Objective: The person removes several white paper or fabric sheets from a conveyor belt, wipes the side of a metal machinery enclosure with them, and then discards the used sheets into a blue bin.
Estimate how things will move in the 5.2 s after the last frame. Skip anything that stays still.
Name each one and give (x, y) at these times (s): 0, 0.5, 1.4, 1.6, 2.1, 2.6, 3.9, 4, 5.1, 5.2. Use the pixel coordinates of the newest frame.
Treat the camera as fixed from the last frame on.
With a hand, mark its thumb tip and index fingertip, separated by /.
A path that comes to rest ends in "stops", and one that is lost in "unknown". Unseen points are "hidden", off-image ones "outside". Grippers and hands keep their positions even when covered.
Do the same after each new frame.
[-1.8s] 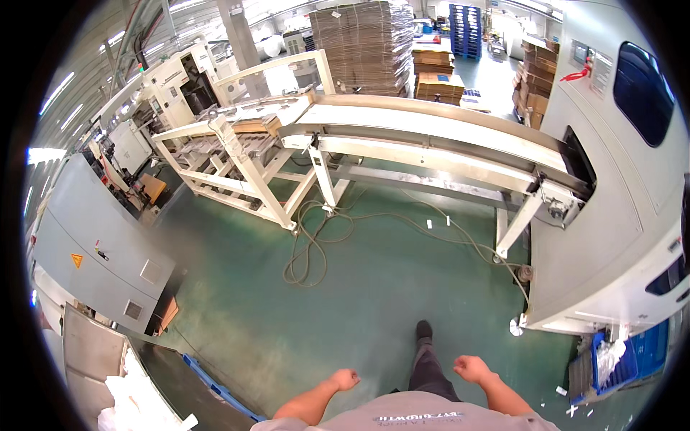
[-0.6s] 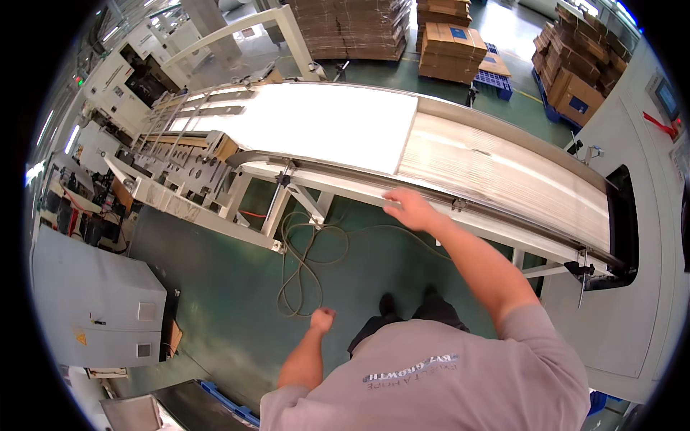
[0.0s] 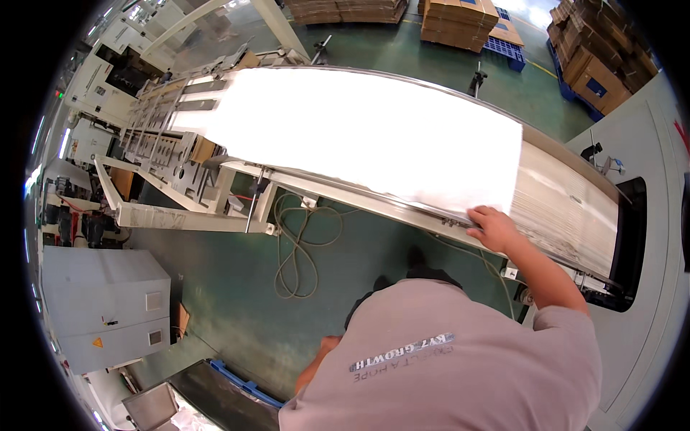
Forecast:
left hand: (340, 332)/(343, 337) (389, 215)/(384, 190) (462, 252)/(484, 233) (456, 312)/(477, 308) (446, 318)/(449, 311) (476, 328)/(475, 322) (543, 415)/(544, 411) (544, 416)/(546, 413) (579, 415)/(579, 412) (582, 414)/(581, 413)
right hand: (470, 232)/(472, 213) (499, 209)/(512, 184) (422, 371)/(427, 366) (411, 389)/(413, 390) (402, 401)/(401, 402) (440, 424)/(440, 422) outside outside outside outside

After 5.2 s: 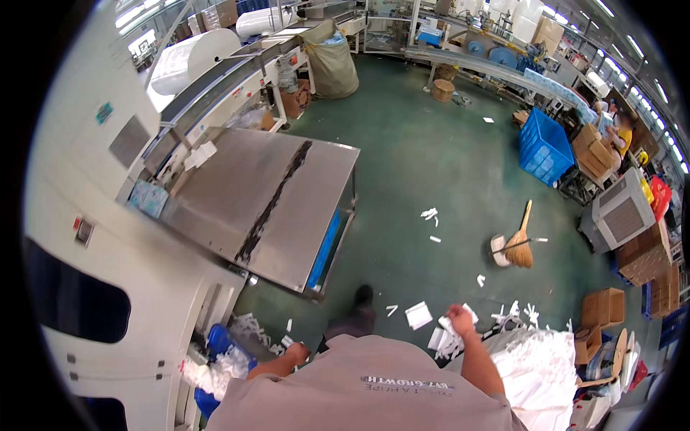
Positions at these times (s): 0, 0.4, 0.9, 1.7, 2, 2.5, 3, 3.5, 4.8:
left hand: (310, 351)/(308, 351) (348, 203)/(344, 198) (340, 187)/(326, 186) (337, 181)/(335, 192) (319, 176)/(323, 186) (303, 132)/(305, 139) (227, 100)/(224, 100) (225, 95)/(222, 102) (221, 94)/(218, 95)
right hand: (448, 316)/(450, 311) (461, 306)/(461, 311) (468, 188)/(469, 189) (412, 117)/(414, 119) (363, 104)/(364, 106) (266, 77)/(265, 78) (245, 76)/(246, 77) stops

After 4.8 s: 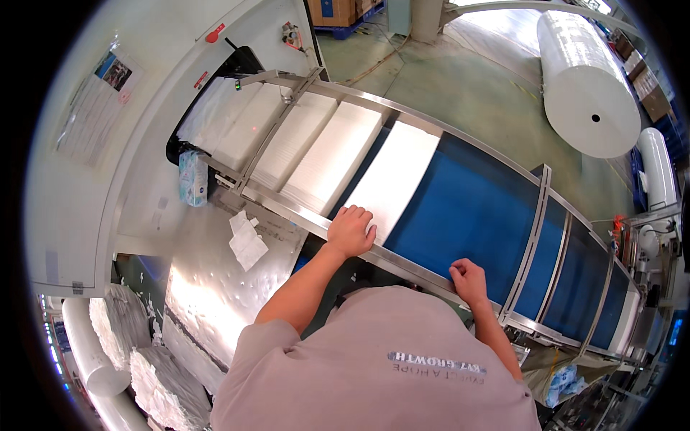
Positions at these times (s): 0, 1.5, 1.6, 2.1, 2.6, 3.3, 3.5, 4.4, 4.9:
bunch of crumpled white tissue sheets: hidden hidden hidden hidden hidden (492, 269) (508, 284) (521, 303) (538, 292)
white tissue sheets: hidden (381, 229) (392, 234) (450, 278) (544, 354) (541, 333) (568, 342) (530, 312) (548, 317)
left hand: (373, 227)/(370, 220) (363, 201)/(372, 190) (379, 212)/(384, 202) (451, 263)/(471, 240) (493, 282)/(502, 261) (494, 270)/(499, 264) (504, 283)/(512, 273) (511, 301)/(518, 296) (525, 306)/(535, 300)
right hand: (452, 269)/(454, 267) (392, 233)/(394, 220) (405, 238)/(407, 230) (461, 291)/(460, 286) (561, 357)/(564, 357) (545, 323)/(546, 315) (576, 333)/(579, 327) (534, 316)/(536, 309) (545, 333)/(550, 312)

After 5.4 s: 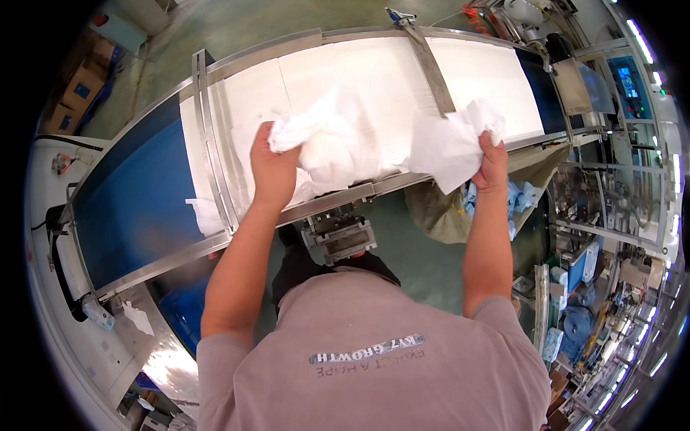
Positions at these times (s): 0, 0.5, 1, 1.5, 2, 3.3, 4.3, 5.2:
bunch of crumpled white tissue sheets: (318, 129) (279, 120) (367, 188) (352, 188) (361, 178) (390, 178) (476, 156) (491, 156)
white tissue sheets: (453, 142) (469, 141) hidden hidden hidden hidden hidden hidden
left hand: (301, 140)/(291, 124) (260, 143)/(241, 129) (374, 189)/(353, 157) (336, 190)/(320, 171) (346, 180)/(338, 164) (391, 184)/(363, 164) (478, 156)/(447, 123) (499, 161)/(479, 135)
right hand: (472, 130)/(468, 119) (483, 142)/(493, 131) (389, 208)/(370, 164) (478, 142)/(476, 138) (469, 139)/(462, 125) (470, 149)/(459, 137) (508, 132)/(500, 125) (541, 122)/(540, 122)

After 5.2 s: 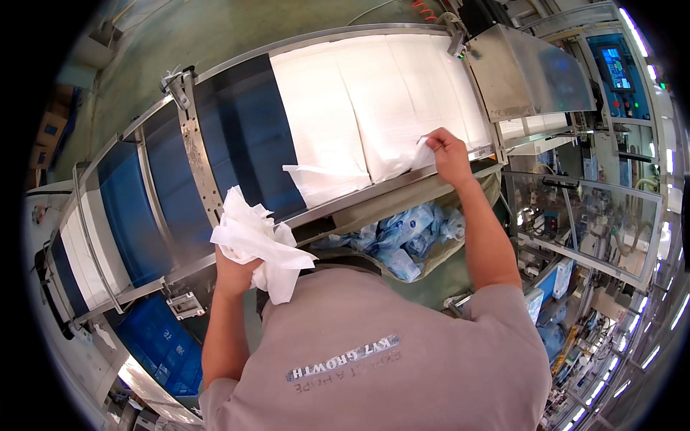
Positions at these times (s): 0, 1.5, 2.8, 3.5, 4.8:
bunch of crumpled white tissue sheets: (259, 244) (426, 157) (352, 214) (404, 155) (376, 130)
crumpled white tissue sheets: (410, 156) (532, 203) (507, 169) (465, 179) (438, 168)
left hand: (267, 250)/(249, 214) (425, 142)/(454, 144) (341, 222)/(374, 186) (409, 145)/(446, 144) (395, 135)/(414, 124)
right hand: (424, 145)/(424, 144) (554, 179)/(553, 177) (519, 164)/(519, 146) (469, 161)/(466, 148) (453, 189)/(457, 178)

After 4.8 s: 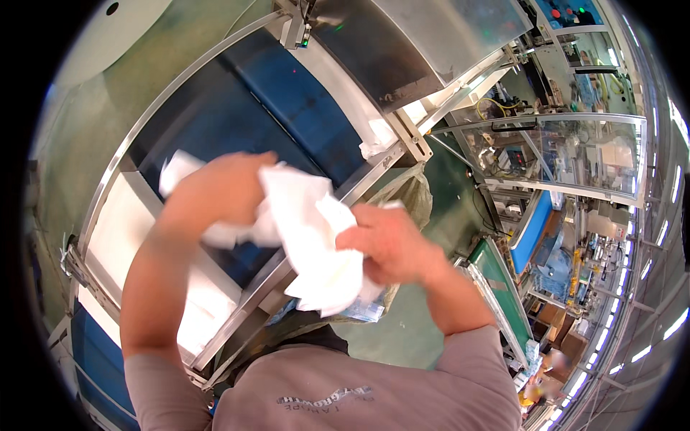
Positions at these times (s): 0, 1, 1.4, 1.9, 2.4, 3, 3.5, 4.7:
bunch of crumpled white tissue sheets: (232, 221) (283, 352) (277, 366) (283, 415) (322, 378) (432, 261) (473, 191) (503, 100)
small white tissue piece: (377, 138) (460, 102) (309, 166) (286, 166) (314, 320) hidden hidden hidden
left hand: (257, 211)/(276, 178) (292, 380)/(289, 336) (282, 383)/(271, 342) (286, 421)/(267, 398) (328, 374)/(308, 357) (442, 274)/(427, 243) (472, 210)/(471, 179) (500, 109)/(495, 77)
right hand: (352, 255)/(347, 247) (483, 100)/(483, 100) (299, 222)/(290, 213) (291, 178)/(280, 158) (323, 330)/(330, 331) (485, 156)/(483, 146) (498, 60)/(494, 53) (475, 63)/(477, 67)

